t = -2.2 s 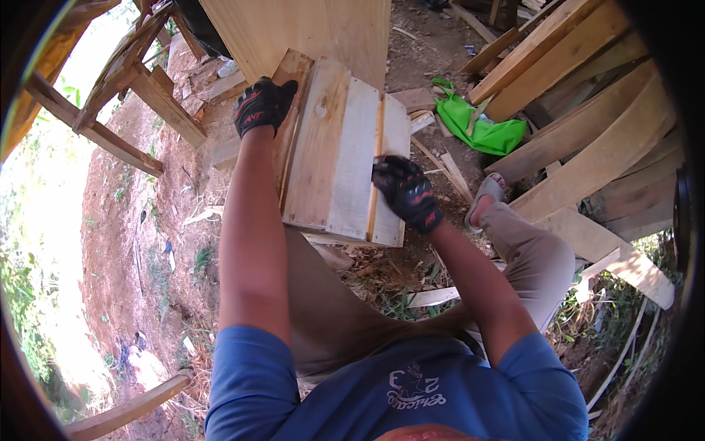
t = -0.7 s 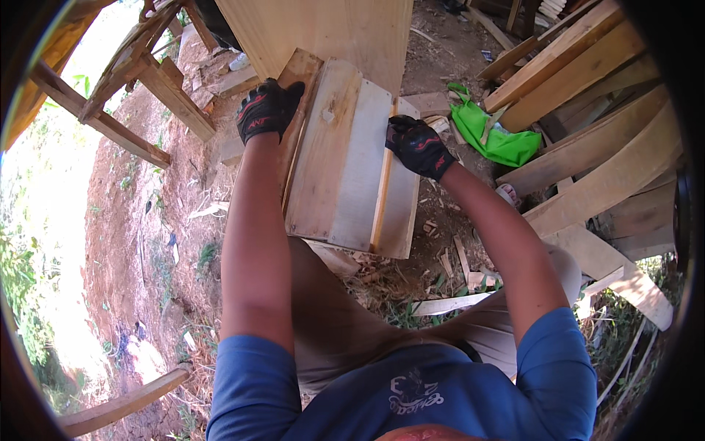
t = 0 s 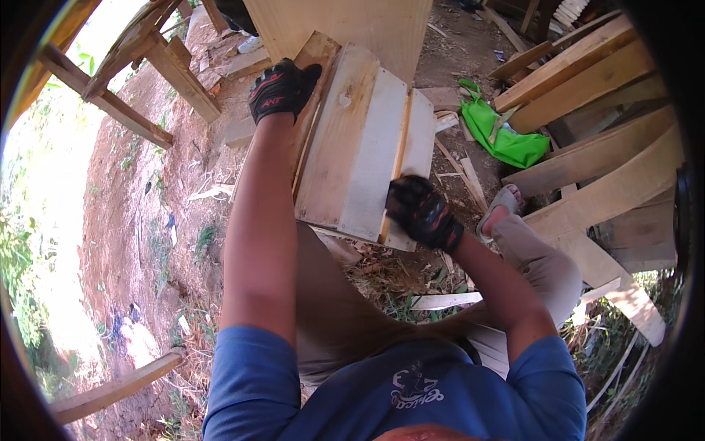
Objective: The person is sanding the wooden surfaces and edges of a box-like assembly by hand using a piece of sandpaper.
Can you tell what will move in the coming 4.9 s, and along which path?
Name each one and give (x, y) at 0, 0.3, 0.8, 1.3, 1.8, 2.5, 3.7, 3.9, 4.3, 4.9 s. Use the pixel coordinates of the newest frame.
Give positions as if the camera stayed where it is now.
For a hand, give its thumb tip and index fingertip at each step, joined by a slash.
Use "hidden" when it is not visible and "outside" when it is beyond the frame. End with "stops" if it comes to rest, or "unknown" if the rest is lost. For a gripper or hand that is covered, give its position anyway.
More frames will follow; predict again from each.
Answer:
small reddish-brown piece of sandpaper: (392, 191) (410, 105) (395, 178) (402, 161) (410, 120) (390, 190) (401, 166) (414, 116) (408, 119) (396, 200)
right hand: (392, 214)/(390, 202) (405, 123)/(404, 116) (392, 199)/(389, 187) (400, 184)/(396, 177) (406, 140)/(406, 134) (395, 215)/(390, 209) (396, 189)/(395, 184) (408, 129)/(409, 125) (403, 131)/(403, 126) (394, 220)/(388, 206)

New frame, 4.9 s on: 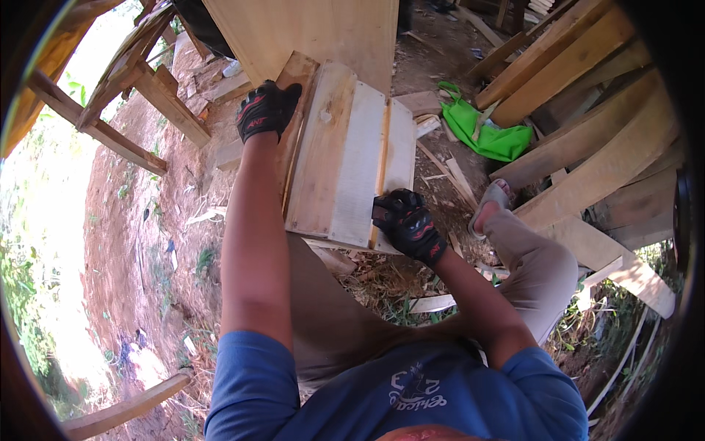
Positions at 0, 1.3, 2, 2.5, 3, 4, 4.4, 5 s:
small reddish-brown piece of sandpaper: (379, 205) (390, 110) (384, 156) (388, 116) (384, 116) (455, 149) (433, 164) (426, 168)
left hand: (298, 88)/(272, 92) (294, 89)/(268, 90) (295, 88)/(270, 93) (294, 89)/(270, 94) (291, 90)/(266, 94) (332, 79)/(298, 55) (431, 176)/(432, 143) (425, 175)/(420, 165)
right hand: (379, 225)/(372, 212) (384, 120)/(386, 120) (382, 169)/(381, 155) (385, 128)/(386, 121) (385, 128)/(384, 122) (476, 140)/(470, 152) (441, 145)/(434, 155) (454, 139)/(429, 167)

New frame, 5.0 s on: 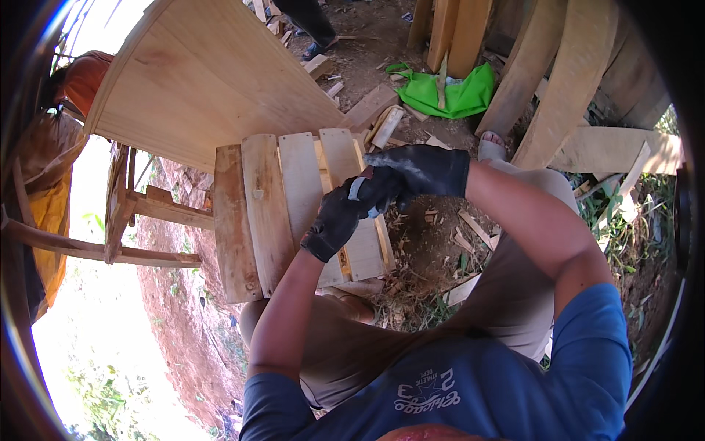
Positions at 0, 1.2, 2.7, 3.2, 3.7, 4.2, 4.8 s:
small reddish-brown piece of sandpaper: (365, 190) (375, 186) (334, 134) (330, 141) (331, 145) (337, 168) (358, 238)
left hand: (369, 195)/(368, 183) (364, 201)/(365, 171) (246, 187)/(217, 193) (245, 187)/(221, 195) (246, 187)/(223, 195) (247, 186)/(224, 193) (249, 183)/(226, 189)
right hand: (368, 152)/(363, 190) (370, 212)/(358, 191) (339, 141)/(339, 133) (341, 147)/(342, 135) (335, 156)/(346, 146) (338, 179)/(340, 169) (367, 245)/(363, 238)

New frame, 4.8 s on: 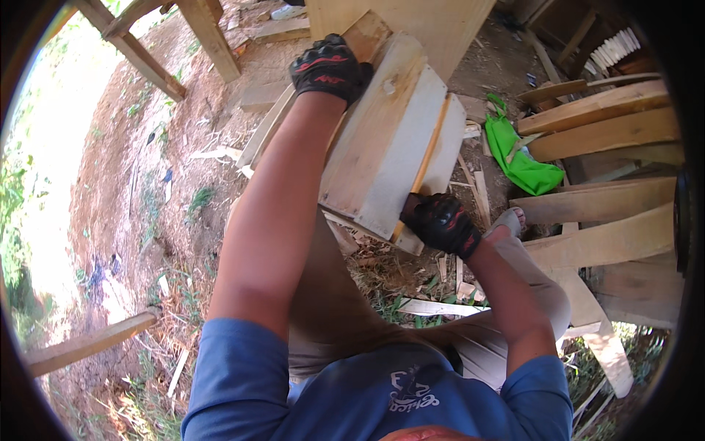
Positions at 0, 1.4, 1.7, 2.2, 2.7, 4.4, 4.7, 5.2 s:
small reddish-brown piece of sandpaper: (412, 205) (431, 156) (440, 102) (424, 154) (394, 220) (437, 104) (406, 190) (428, 135)
left hand: (369, 67)/(332, 49) (368, 65)/(329, 46) (364, 64)/(326, 46) (362, 60)/(323, 43) (363, 64)/(319, 42) (359, 61)/(320, 45) stops
right hand: (414, 218)/(416, 209) (432, 167)/(431, 158) (443, 113)/(444, 108) (420, 166)/(425, 160) (406, 227)/(402, 211) (432, 111)/(435, 110) (406, 200)/(410, 186) (428, 141)/(430, 138)

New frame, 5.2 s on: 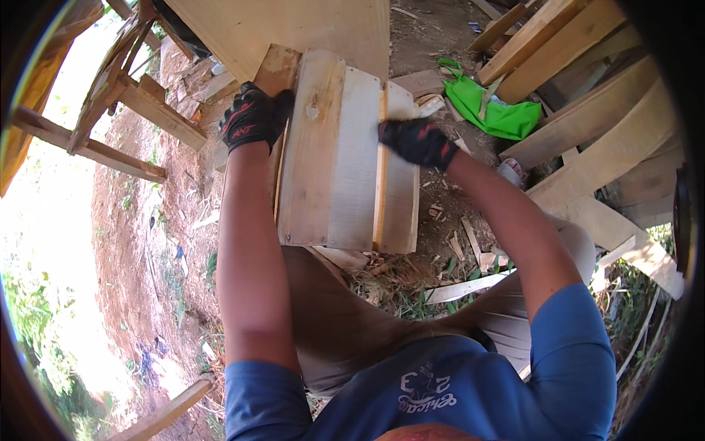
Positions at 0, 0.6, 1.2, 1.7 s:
small reddish-brown piece of sandpaper: (384, 131) (378, 184) (383, 135) hidden
left hand: (292, 93)/(253, 94) (287, 93)/(249, 93) (291, 94)/(253, 93) (283, 92)/(267, 88)
right hand: (387, 137)/(389, 132) (384, 192)/(384, 185) (391, 143)/(389, 137) (395, 155)/(382, 146)

